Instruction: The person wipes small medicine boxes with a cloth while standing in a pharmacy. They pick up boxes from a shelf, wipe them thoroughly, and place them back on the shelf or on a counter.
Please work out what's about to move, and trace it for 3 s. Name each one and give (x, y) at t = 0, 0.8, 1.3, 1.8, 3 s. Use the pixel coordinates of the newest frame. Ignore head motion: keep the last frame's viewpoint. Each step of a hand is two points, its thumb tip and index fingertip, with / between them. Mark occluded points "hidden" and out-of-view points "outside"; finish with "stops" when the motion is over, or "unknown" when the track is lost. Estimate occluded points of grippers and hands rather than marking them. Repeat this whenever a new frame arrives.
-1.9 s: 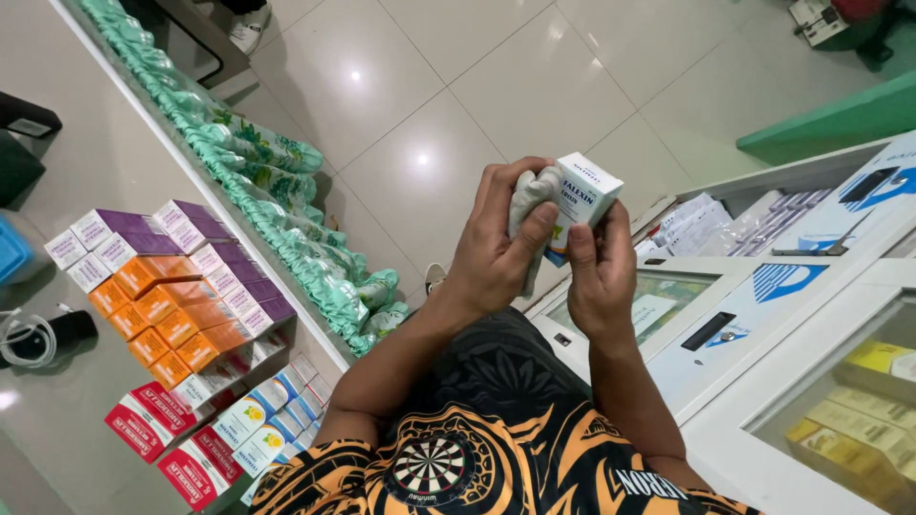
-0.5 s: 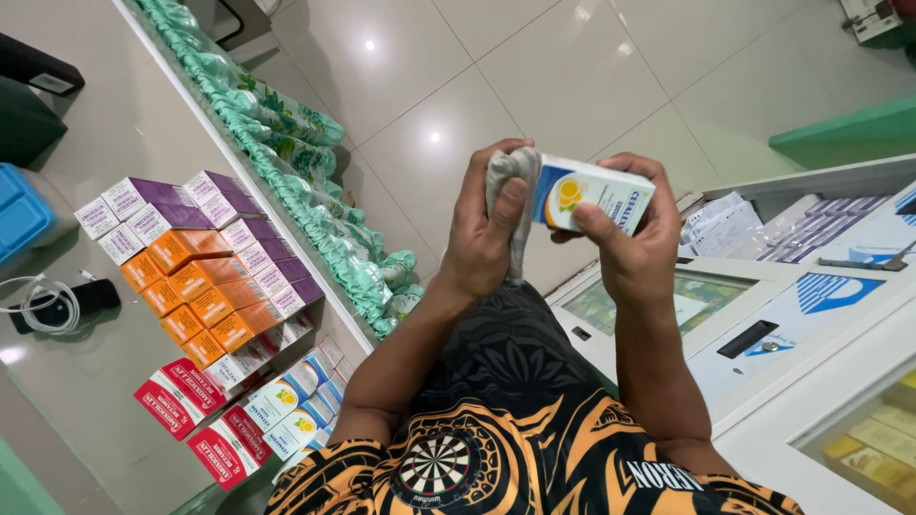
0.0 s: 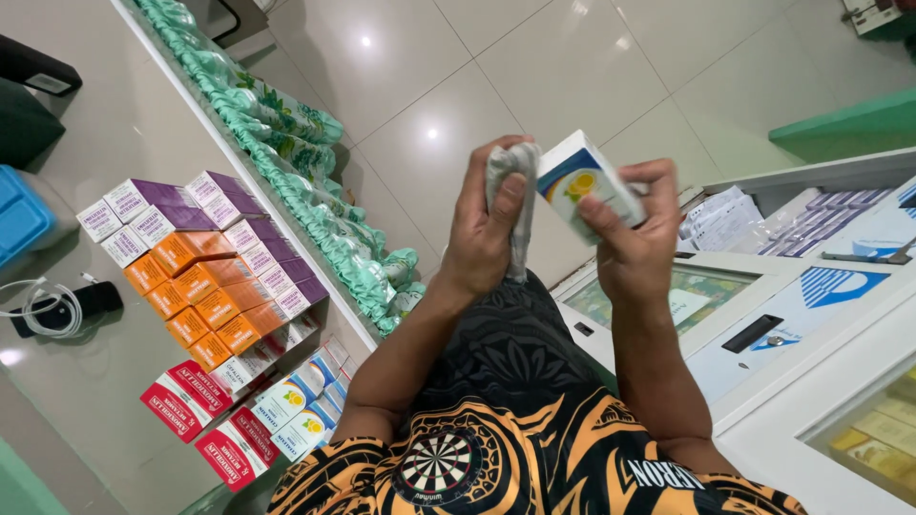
grey wiping cloth: (514, 193) (509, 186) (554, 147) (762, 25) outside
white and blue Cefalexin box: (588, 187) (576, 211) (611, 162) (795, 49) outside
left hand: (516, 178)/(529, 140) (512, 169)/(525, 143) (563, 133)/(570, 100) (785, 5)/outside outside
right hand: (589, 196)/(620, 168) (578, 210)/(629, 195) (623, 172)/(647, 175) (771, 74)/(798, 46) outside

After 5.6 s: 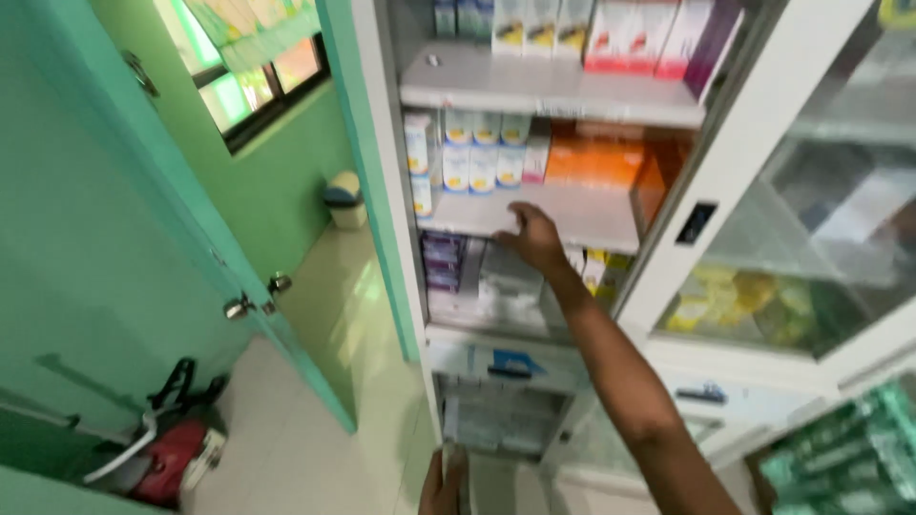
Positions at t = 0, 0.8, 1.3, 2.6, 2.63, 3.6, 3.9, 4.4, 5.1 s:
right hand: (496, 236)/(508, 207) outside/(824, 502) outside outside outside outside outside outside outside

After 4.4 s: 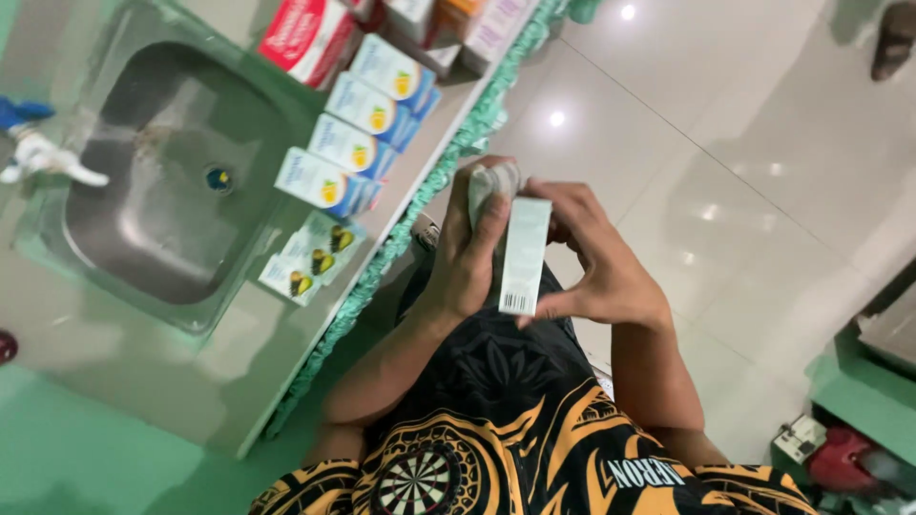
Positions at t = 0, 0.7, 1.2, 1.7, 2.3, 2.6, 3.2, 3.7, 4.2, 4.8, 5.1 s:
grey wiping cloth: (492, 203) (566, 206) (498, 260) (531, 317) (520, 386) (519, 362) (533, 367) (505, 372) (514, 379) (511, 375) (507, 396)
white and blue Cefalexin box: (524, 256) (586, 250) (506, 312) (535, 376) (552, 417) (540, 396) (567, 373) (541, 369) (547, 376) (517, 405) (541, 383)
left hand: (491, 203)/(501, 162) (579, 201)/(592, 170) (507, 263)/(531, 230) (548, 327)/(567, 293) (541, 400)/(570, 356) (540, 384)/(563, 336) (543, 378)/(572, 320) (500, 367)/(551, 325) (515, 381)/(556, 333) (504, 373)/(557, 330) (501, 389)/(560, 346)
right hand: (520, 324)/(534, 180) (549, 315)/(622, 184) (480, 361)/(552, 251) (514, 418)/(580, 319) (509, 442)/(606, 365) (491, 430)/(603, 351) (549, 380)/(621, 340) (509, 382)/(590, 326) (503, 398)/(573, 332) (483, 418)/(533, 357) (508, 393)/(552, 345)

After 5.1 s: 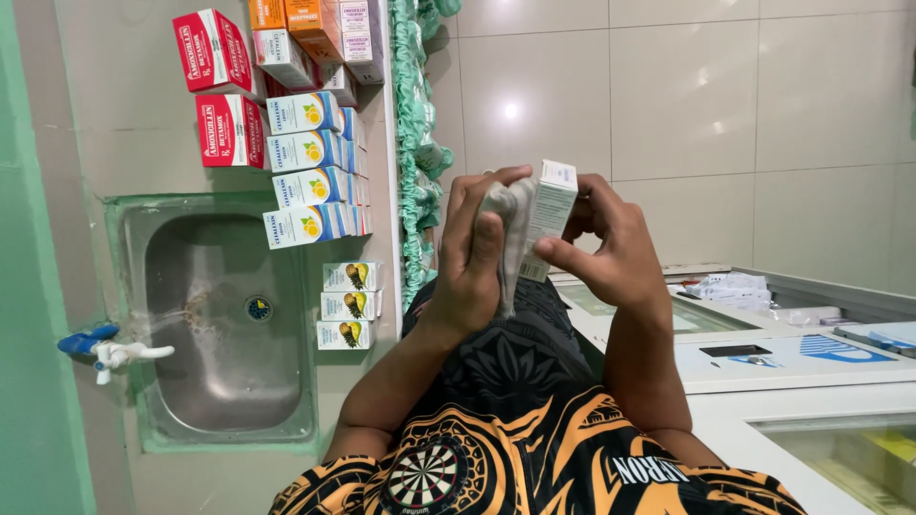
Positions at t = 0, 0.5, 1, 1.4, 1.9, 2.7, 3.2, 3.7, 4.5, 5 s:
grey wiping cloth: (508, 229) (516, 222) (505, 222) (523, 237) (506, 225) (504, 212) (514, 221) (503, 216) (496, 194) (501, 193)
white and blue Cefalexin box: (550, 219) (555, 215) (541, 239) (578, 210) (561, 202) (557, 218) (570, 199) (556, 205) (542, 227) (548, 212)
left hand: (487, 215)/(526, 162) (500, 210)/(525, 160) (492, 208)/(520, 157) (501, 224)/(535, 171) (485, 205)/(517, 155) (501, 200)/(518, 147) (507, 205)/(526, 158) (500, 200)/(517, 150) (492, 183)/(507, 136) (503, 183)/(513, 132)
right hand: (532, 251)/(547, 192) (539, 250)/(542, 192) (525, 273)/(532, 210) (546, 250)/(572, 191) (554, 226)/(590, 211) (549, 234)/(586, 260) (554, 221)/(582, 248) (546, 226)/(587, 195) (539, 243)/(550, 195) (539, 228)/(555, 186)

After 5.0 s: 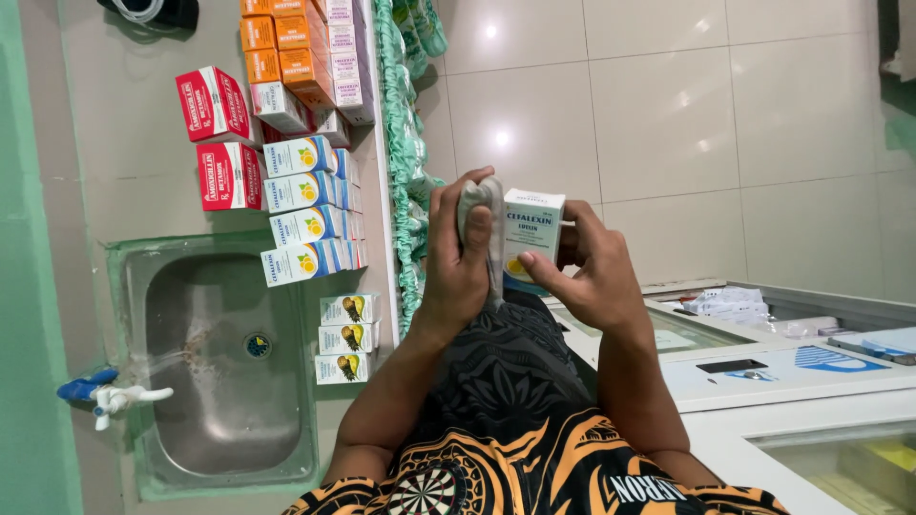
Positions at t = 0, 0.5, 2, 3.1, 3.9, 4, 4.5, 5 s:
grey wiping cloth: (484, 226) (488, 226) (494, 223) (509, 265) (496, 241) (496, 244) (491, 249) (486, 236)
white and blue Cefalexin box: (531, 240) (533, 228) (532, 262) (549, 233) (535, 270) (536, 264) (535, 248) (534, 234)
left hand: (484, 217)/(492, 169) (482, 215)/(493, 169) (492, 219)/(502, 178) (510, 256)/(522, 207) (496, 231)/(503, 189) (499, 240)/(507, 196) (491, 241)/(498, 192) (496, 230)/(494, 186)
right hand: (523, 257)/(537, 216) (528, 252)/(536, 202) (540, 281)/(542, 199) (557, 249)/(565, 186) (544, 290)/(542, 207) (543, 282)/(547, 198) (531, 273)/(534, 201) (518, 241)/(529, 230)

